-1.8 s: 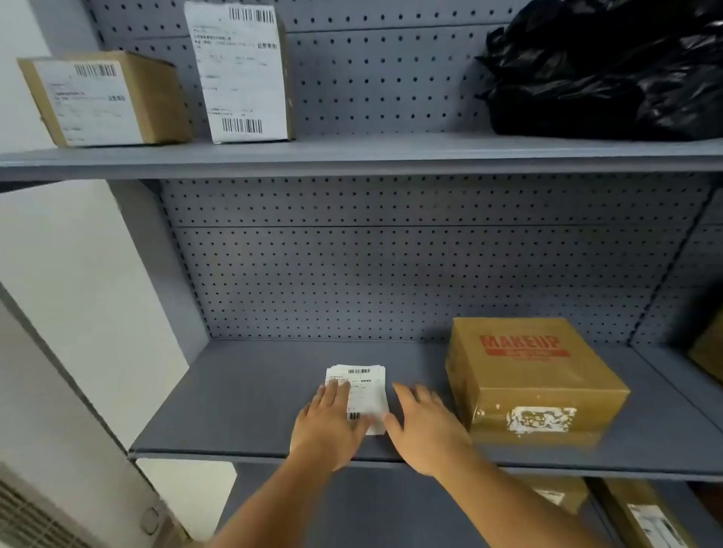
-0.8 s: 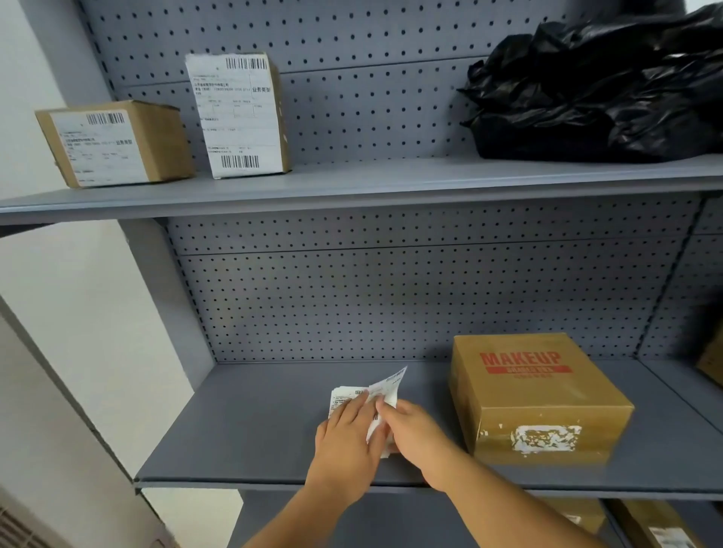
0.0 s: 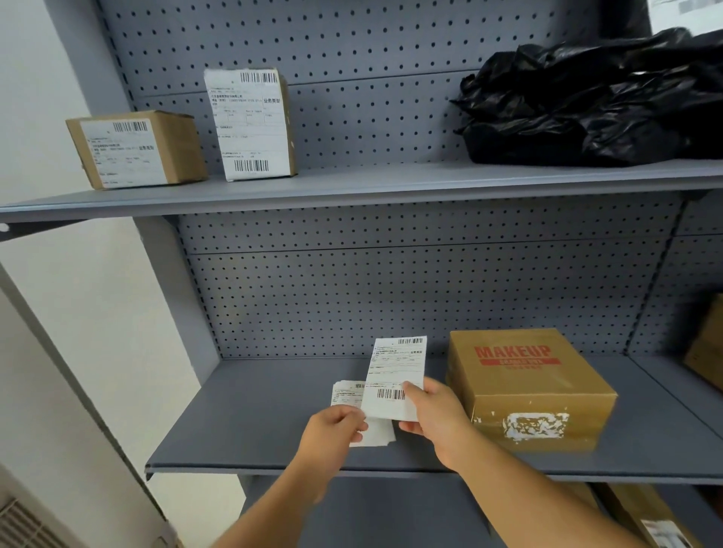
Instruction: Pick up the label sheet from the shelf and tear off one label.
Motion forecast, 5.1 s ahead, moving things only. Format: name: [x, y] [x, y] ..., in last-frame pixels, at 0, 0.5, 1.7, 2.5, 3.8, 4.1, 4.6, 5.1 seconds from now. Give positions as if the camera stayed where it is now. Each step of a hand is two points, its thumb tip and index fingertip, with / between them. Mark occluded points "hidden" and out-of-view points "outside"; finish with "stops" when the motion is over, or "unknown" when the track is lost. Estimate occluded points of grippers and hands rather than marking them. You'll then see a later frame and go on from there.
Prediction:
white barcode shipping label: [394, 377] [391, 376] [376, 427] [375, 420] [436, 355] [437, 340] [458, 336] [439, 351]
translucent label backing paper: hidden hidden [370, 421] [365, 411] [377, 392] [365, 391] [349, 426] [353, 433]
left hand: [355, 415]/[365, 425] [354, 428]/[357, 430] [365, 412]/[370, 417] [362, 411]/[372, 413] [333, 414]/[340, 422] [319, 427]/[314, 429] [328, 411]/[330, 425] [349, 406]/[339, 401]
right hand: [404, 384]/[398, 378] [396, 396]/[395, 385] [379, 408]/[379, 400] [382, 395]/[377, 411] [470, 317]/[462, 328] [483, 306]/[475, 316] [486, 303]/[479, 310] [473, 320]/[465, 328]

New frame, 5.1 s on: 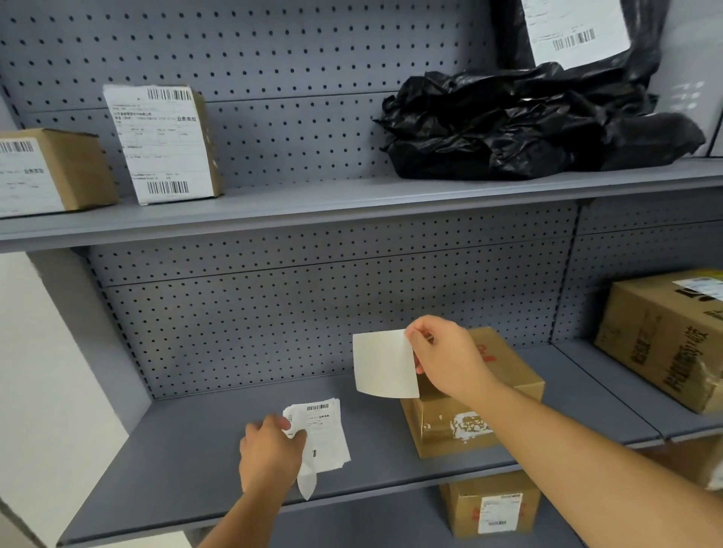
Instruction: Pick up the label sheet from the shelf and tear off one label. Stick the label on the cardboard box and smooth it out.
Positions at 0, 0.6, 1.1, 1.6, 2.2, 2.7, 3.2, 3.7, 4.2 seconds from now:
white barcode shipping label: [384, 364] [371, 370] [385, 370] [440, 351] [477, 336] [462, 350] [461, 351] [465, 347] [467, 357]
translucent label backing paper: [305, 461] [311, 437] stops
left hand: [300, 433]/[288, 429] [356, 351]/[369, 363] [373, 369]/[380, 361] [427, 353]/[433, 346] [419, 355]/[416, 351] [416, 359]/[409, 349] stops
right hand: [413, 329]/[407, 337] [380, 365]/[371, 368] [427, 351]/[417, 353] [471, 343]/[467, 350] [505, 332]/[502, 338] [486, 342]/[484, 349] [484, 342]/[485, 350] [489, 343]/[489, 350] [489, 348]/[490, 357]

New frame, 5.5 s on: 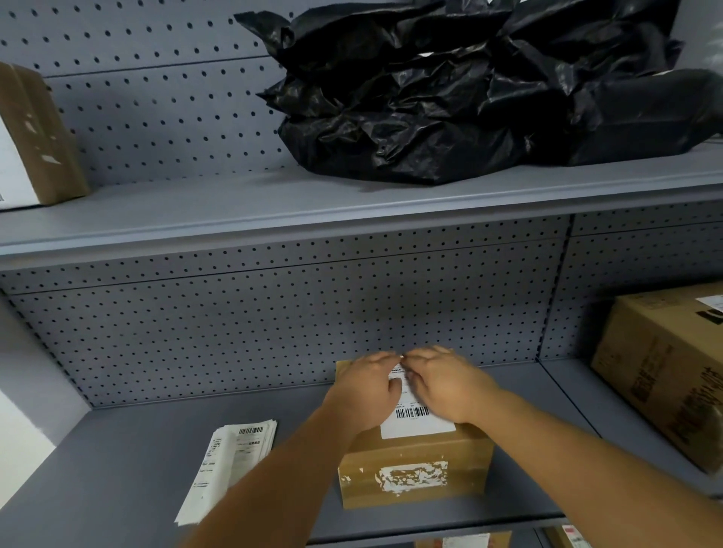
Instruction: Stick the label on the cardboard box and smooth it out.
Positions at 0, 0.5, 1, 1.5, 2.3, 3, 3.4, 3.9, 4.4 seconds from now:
white barcode shipping label: [410, 401] [405, 396] [408, 394] [404, 393] [405, 392] [406, 392] [407, 388] [407, 392] [396, 392]
left hand: [395, 375]/[398, 349] [375, 371]/[374, 357] [400, 386]/[400, 369] [392, 393]/[395, 380] [392, 402]/[392, 384] [385, 408]/[391, 391] [406, 417]/[408, 401] [374, 417]/[384, 405] [325, 413]/[321, 391]
right hand: [411, 371]/[404, 363] [420, 367]/[417, 363] [420, 385]/[410, 374] [423, 392]/[412, 378] [430, 404]/[418, 384] [439, 411]/[428, 396] [429, 414]/[422, 403] [454, 412]/[441, 403] [396, 404]/[386, 388]

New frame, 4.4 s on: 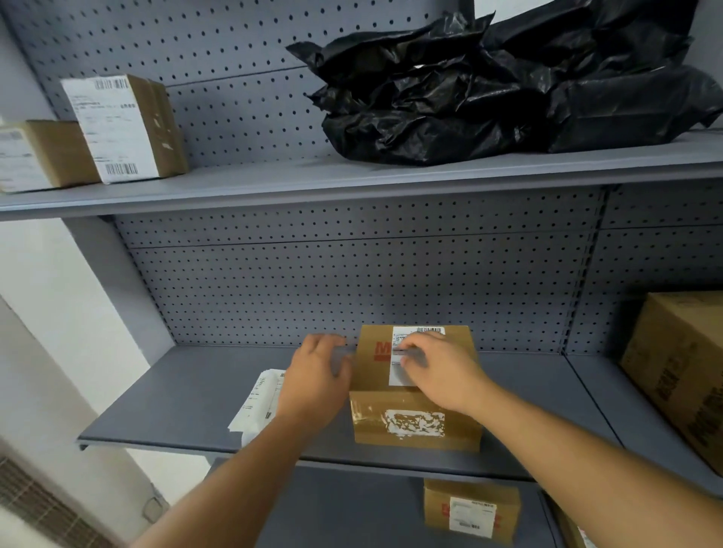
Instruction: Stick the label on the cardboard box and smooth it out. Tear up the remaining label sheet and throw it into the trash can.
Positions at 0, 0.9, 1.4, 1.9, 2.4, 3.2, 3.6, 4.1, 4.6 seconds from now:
translucent label backing paper: [261, 407] [261, 407] [258, 414] [248, 409] [248, 403] [218, 415] [214, 452] [197, 532] outside
left hand: [345, 356]/[344, 340] [220, 379]/[222, 369] [202, 399]/[206, 379] [220, 408]/[231, 382] [235, 396]/[240, 384] [194, 407]/[196, 413] [199, 462]/[191, 463] [191, 527]/[178, 540] outside
right hand: [403, 355]/[397, 344] [265, 387]/[271, 376] [250, 408]/[258, 405] [248, 400]/[243, 398] [244, 397]/[239, 395] [210, 405]/[214, 417] [208, 445]/[203, 451] [199, 531]/[198, 527] outside

